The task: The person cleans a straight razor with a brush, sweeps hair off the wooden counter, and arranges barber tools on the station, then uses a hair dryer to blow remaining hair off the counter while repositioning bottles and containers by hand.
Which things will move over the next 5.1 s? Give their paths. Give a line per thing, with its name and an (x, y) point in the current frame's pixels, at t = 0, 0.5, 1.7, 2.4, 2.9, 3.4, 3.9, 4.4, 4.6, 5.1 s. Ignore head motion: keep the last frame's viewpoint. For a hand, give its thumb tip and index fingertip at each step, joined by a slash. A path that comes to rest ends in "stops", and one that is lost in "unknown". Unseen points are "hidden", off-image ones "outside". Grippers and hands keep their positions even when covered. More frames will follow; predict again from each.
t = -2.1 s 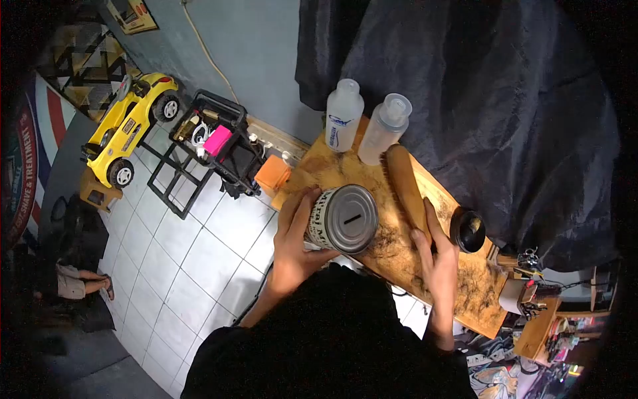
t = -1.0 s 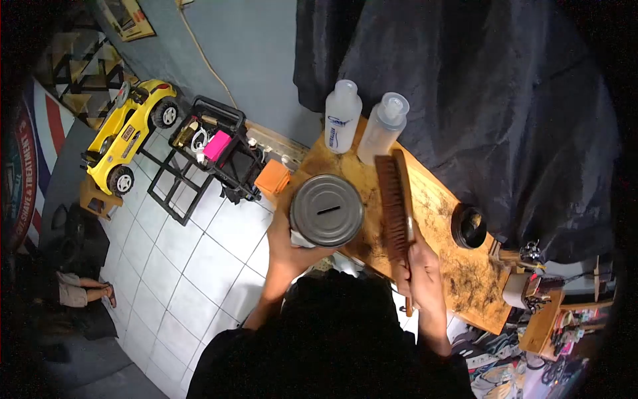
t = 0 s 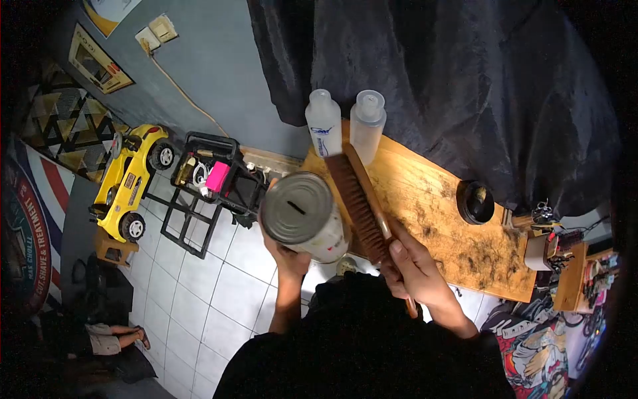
metal coin tin with printed label: (307, 217) (330, 223) (358, 218) (310, 222) (320, 214) (346, 220) (417, 217) (417, 177) (415, 156) (420, 155)
wooden bristle brush: (366, 211) (381, 207) (418, 185) (377, 223) (391, 248) (417, 231) (438, 257) (443, 249) (468, 218) (457, 207)
left hand: (301, 238)/(273, 205) (308, 239)/(291, 199) (372, 270)/(326, 194) (330, 257)/(274, 203) (339, 249)/(282, 200) (374, 253)/(341, 213) (387, 281)/(412, 169) (439, 202)/(391, 163) (435, 179)/(403, 147) (439, 178)/(406, 143)
right hand: (393, 244)/(380, 220) (407, 241)/(394, 214) (390, 242)/(398, 214) (394, 246)/(387, 237) (401, 250)/(392, 253) (438, 248)/(426, 245) (454, 249)/(439, 255) (456, 247)/(448, 269) (479, 232)/(464, 244) (468, 240)/(465, 225)

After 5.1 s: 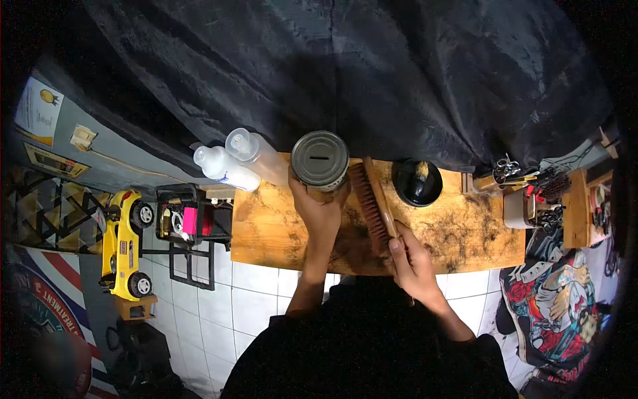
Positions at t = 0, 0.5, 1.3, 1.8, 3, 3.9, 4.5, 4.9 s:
wooden bristle brush: (375, 207) (371, 202) (314, 274) (283, 215) (283, 306) (295, 234) (280, 304) (297, 235)
translucent plastic bottle: (257, 157) (257, 157) (226, 209) (258, 281) (264, 267) (257, 272) (249, 265) (248, 286)
left hand: (348, 180)/(297, 159) (289, 175)/(239, 174) (227, 212)/(196, 197) (249, 282)/(258, 256) (239, 253)/(270, 249) (236, 267)/(270, 250) (225, 264)/(258, 246) (219, 272)/(262, 258)
right hand: (395, 242)/(393, 223) (380, 241)/(385, 218) (337, 294)/(337, 264) (305, 251)/(309, 223) (307, 316)/(299, 292) (310, 268)/(319, 240) (308, 315)/(297, 292) (315, 265)/(325, 234)

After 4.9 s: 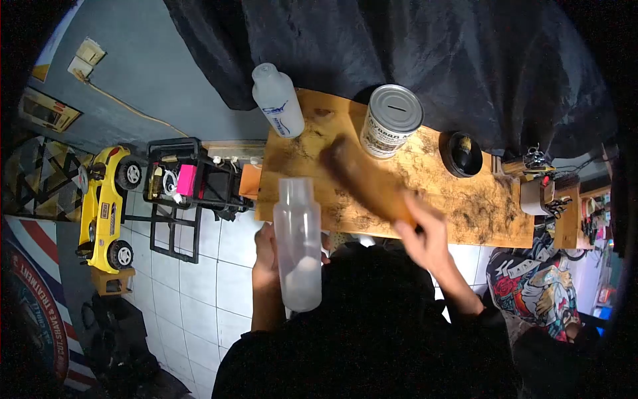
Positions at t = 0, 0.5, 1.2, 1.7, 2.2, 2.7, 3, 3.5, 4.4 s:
wooden bristle brush: (371, 184) (370, 186) (384, 174) (409, 129) (390, 114) (346, 148) (342, 217) (431, 183) (496, 244)
translucent plastic bottle: (299, 245) (310, 225) (315, 221) (318, 131) (335, 103) stops
white bottle with blue print: (278, 102) (278, 102) (278, 102) (278, 102) (278, 102) (278, 104) (253, 167) (382, 266) (458, 286)
left hand: (261, 226)/(316, 211) (325, 255)/(303, 188) (326, 243)/(306, 195) (348, 156)/(303, 109) (358, 126)/(314, 94) (298, 107)/(261, 98) (276, 171)/(251, 158) (376, 266)/(382, 247) (466, 303)/(468, 268)
right hand: (390, 218)/(403, 185) (396, 232)/(401, 199) (400, 214)/(406, 185) (421, 182)/(435, 150) (403, 168)/(418, 135) (362, 197)/(377, 153) (368, 247)/(369, 209) (449, 220)/(455, 196) (506, 269)/(503, 251)

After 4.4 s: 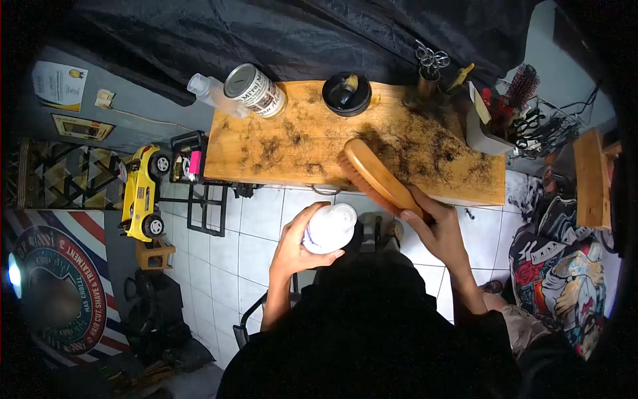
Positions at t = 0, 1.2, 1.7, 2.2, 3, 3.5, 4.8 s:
wooden bristle brush: (381, 182) (359, 188) (325, 194) (315, 139) (309, 265) (316, 255) (351, 165)
white bottle with blue print: (329, 228) (305, 214) (302, 219) (302, 217) (283, 208) (275, 209) (303, 226)
left hand: (338, 252)/(323, 204) (322, 221)/(291, 194) (333, 230)/(289, 190) (281, 225)/(312, 183) (257, 201)/(292, 189) (250, 208)/(292, 188) (273, 227)/(320, 207)
right hand: (402, 216)/(408, 194) (382, 229)/(386, 197) (354, 235)/(354, 204) (356, 183)/(357, 146) (347, 276)/(328, 247) (352, 265)/(337, 237) (366, 212)/(370, 184)

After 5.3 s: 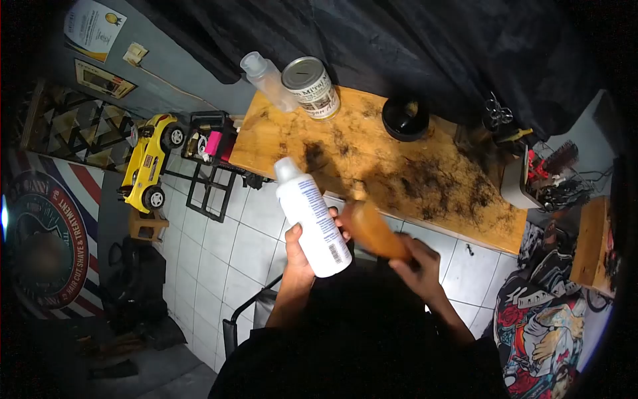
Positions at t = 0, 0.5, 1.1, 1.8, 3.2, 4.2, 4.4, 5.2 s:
wooden bristle brush: (376, 231) (306, 158) (261, 133) (288, 151) (539, 224) (521, 197) (531, 181) (528, 231)
white bottle with blue print: (312, 219) (240, 135) (233, 81) (243, 80) stops
plastic holder of combs and hairbrushes: (524, 182) (524, 182) (524, 182) (524, 182) (524, 184) (480, 262) (477, 270) (449, 264)
left hand: (291, 227)/(325, 201) (273, 155)/(253, 132) (262, 96)/(247, 82) (280, 160)/(273, 119) (533, 212)/(524, 180) (503, 274)/(486, 266) (499, 283)/(485, 274) (468, 273)/(459, 262)
right hand: (389, 264)/(398, 234) (310, 192)/(322, 170) (259, 159)/(272, 142) (280, 200)/(302, 171) (534, 247)/(535, 240) (536, 224)/(532, 213) (540, 207)/(540, 186) (517, 262)/(524, 243)

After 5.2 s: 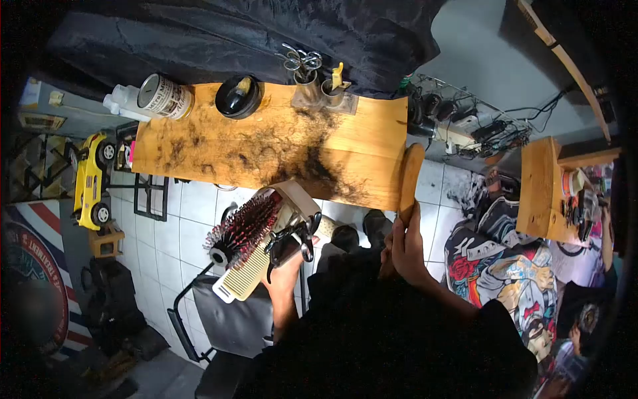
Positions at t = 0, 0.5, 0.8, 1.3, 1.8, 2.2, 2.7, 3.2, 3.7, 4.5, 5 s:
wooden bristle brush: (410, 184) (313, 168) (373, 164) (382, 147) (447, 143) (454, 134) (483, 166) (316, 138) (306, 138) (291, 201) (335, 172)
plastic holder of combs and hairbrushes: (277, 231) (252, 228) (257, 223) (290, 179) (391, 121) stops
two-cup stand with scissors and razor: (322, 91) (322, 91) (322, 91) (322, 91) (322, 91) (322, 91) (307, 89) (248, 142) (236, 141) (240, 126) (248, 130)
left hand: (308, 240)/(296, 228) (282, 243)/(269, 223) (288, 238)/(274, 225) (318, 205)/(307, 191) (393, 149)/(387, 109) (340, 138)/(325, 124) (308, 91)/(292, 76) (232, 155)/(226, 139) (229, 146)/(216, 143) (240, 124)/(220, 126) (240, 140)/(222, 132)
right hand: (395, 221)/(408, 197) (310, 214)/(324, 182) (353, 208)/(375, 179) (391, 200)/(393, 171) (444, 183)/(446, 162) (455, 173)/(455, 157) (442, 208)/(462, 185) (336, 179)/(342, 151) (329, 179)/(333, 150) (317, 228)/(313, 198) (349, 215)/(353, 184)

